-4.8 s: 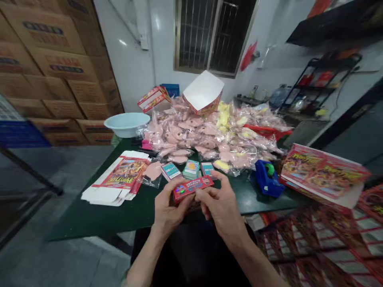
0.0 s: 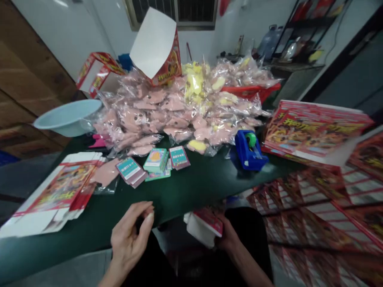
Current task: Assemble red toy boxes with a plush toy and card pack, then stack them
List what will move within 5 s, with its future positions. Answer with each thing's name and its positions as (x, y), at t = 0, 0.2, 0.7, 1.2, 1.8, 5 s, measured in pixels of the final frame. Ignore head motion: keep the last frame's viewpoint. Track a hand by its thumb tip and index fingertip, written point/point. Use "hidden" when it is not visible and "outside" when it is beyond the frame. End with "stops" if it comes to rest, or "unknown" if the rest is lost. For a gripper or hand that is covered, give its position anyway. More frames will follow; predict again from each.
stack of flat red and white box blanks: hidden (218, 233) outside outside outside outside
left hand: (153, 217)/(155, 207) (181, 237)/(189, 231) (244, 277)/(246, 254) outside/(236, 258) outside/(110, 268) unknown

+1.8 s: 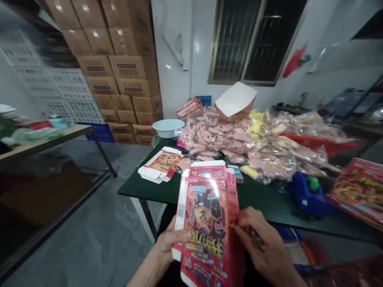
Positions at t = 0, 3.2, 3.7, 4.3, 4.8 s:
stack of flat red and white box blanks: (208, 223) (176, 212) (163, 222) (154, 134) (160, 136)
left hand: (190, 239)/(198, 206) (142, 225)/(145, 196) (123, 222)/(140, 232) (130, 166)/(121, 133) (155, 151)/(156, 132)
right hand: (238, 226)/(241, 234) (204, 179)/(183, 195) (194, 179)/(166, 196) (177, 159)/(171, 159) (175, 145)/(160, 147)

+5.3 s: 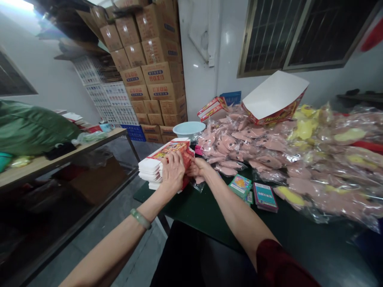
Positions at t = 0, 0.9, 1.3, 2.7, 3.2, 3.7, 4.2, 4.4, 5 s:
stack of flat red and white box blanks: (166, 159) (173, 164) (166, 167) (167, 164) stops
red toy box: hidden hidden hidden (165, 148) (211, 196) (227, 185) (233, 199) (230, 200) (233, 196)
left hand: (179, 168)/(180, 153) (190, 179)/(187, 167) (162, 157)/(163, 158) (149, 160)/(150, 148) (199, 201)/(205, 195) (222, 198)/(217, 187) (224, 208)/(217, 189) (222, 198)/(204, 172) (217, 178)/(217, 172)

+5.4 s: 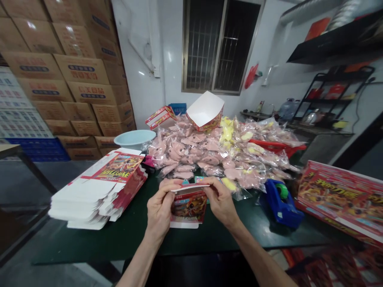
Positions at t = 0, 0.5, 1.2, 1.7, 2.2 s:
red toy box: (189, 205) (187, 204) (188, 206) (183, 214) (183, 216)
left hand: (173, 189)/(177, 187) (171, 194)/(177, 189) (174, 191)/(174, 190) (166, 198)/(171, 196) (171, 207)/(175, 200)
right hand: (205, 185)/(200, 184) (203, 191)/(200, 189) (200, 190)/(195, 188) (196, 198)/(192, 194) (196, 209)/(192, 201)

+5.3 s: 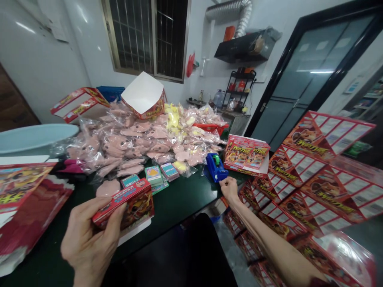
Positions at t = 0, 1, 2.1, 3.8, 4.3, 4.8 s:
red toy box: (127, 209) (125, 213) (135, 203) hidden hidden (124, 226)
bagged pink and yellow plush toy: hidden hidden hidden (196, 133) (185, 182) (184, 199)
left hand: (125, 208)/(113, 199) (123, 214)/(120, 210) (126, 202)/(125, 190) unknown
right hand: (224, 174)/(225, 174) (135, 204)/(149, 184) (132, 217)/(148, 200) (196, 129)/(198, 128) (193, 191)/(190, 186) (178, 204)/(181, 194)

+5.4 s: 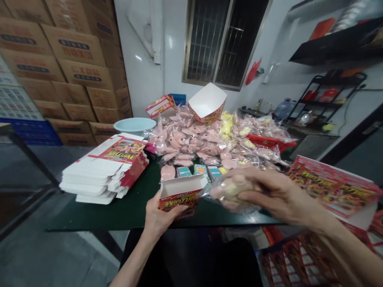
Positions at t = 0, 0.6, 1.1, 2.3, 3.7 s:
red toy box: (181, 198) (171, 199) (181, 198) (155, 194) (156, 188)
left hand: (185, 205)/(176, 193) (185, 203)/(177, 200) (186, 205)/(177, 192) (145, 199)/(136, 189) (145, 182)/(137, 168)
right hand: (238, 191)/(228, 179) (185, 195)/(190, 200) (182, 176)/(174, 153) unknown

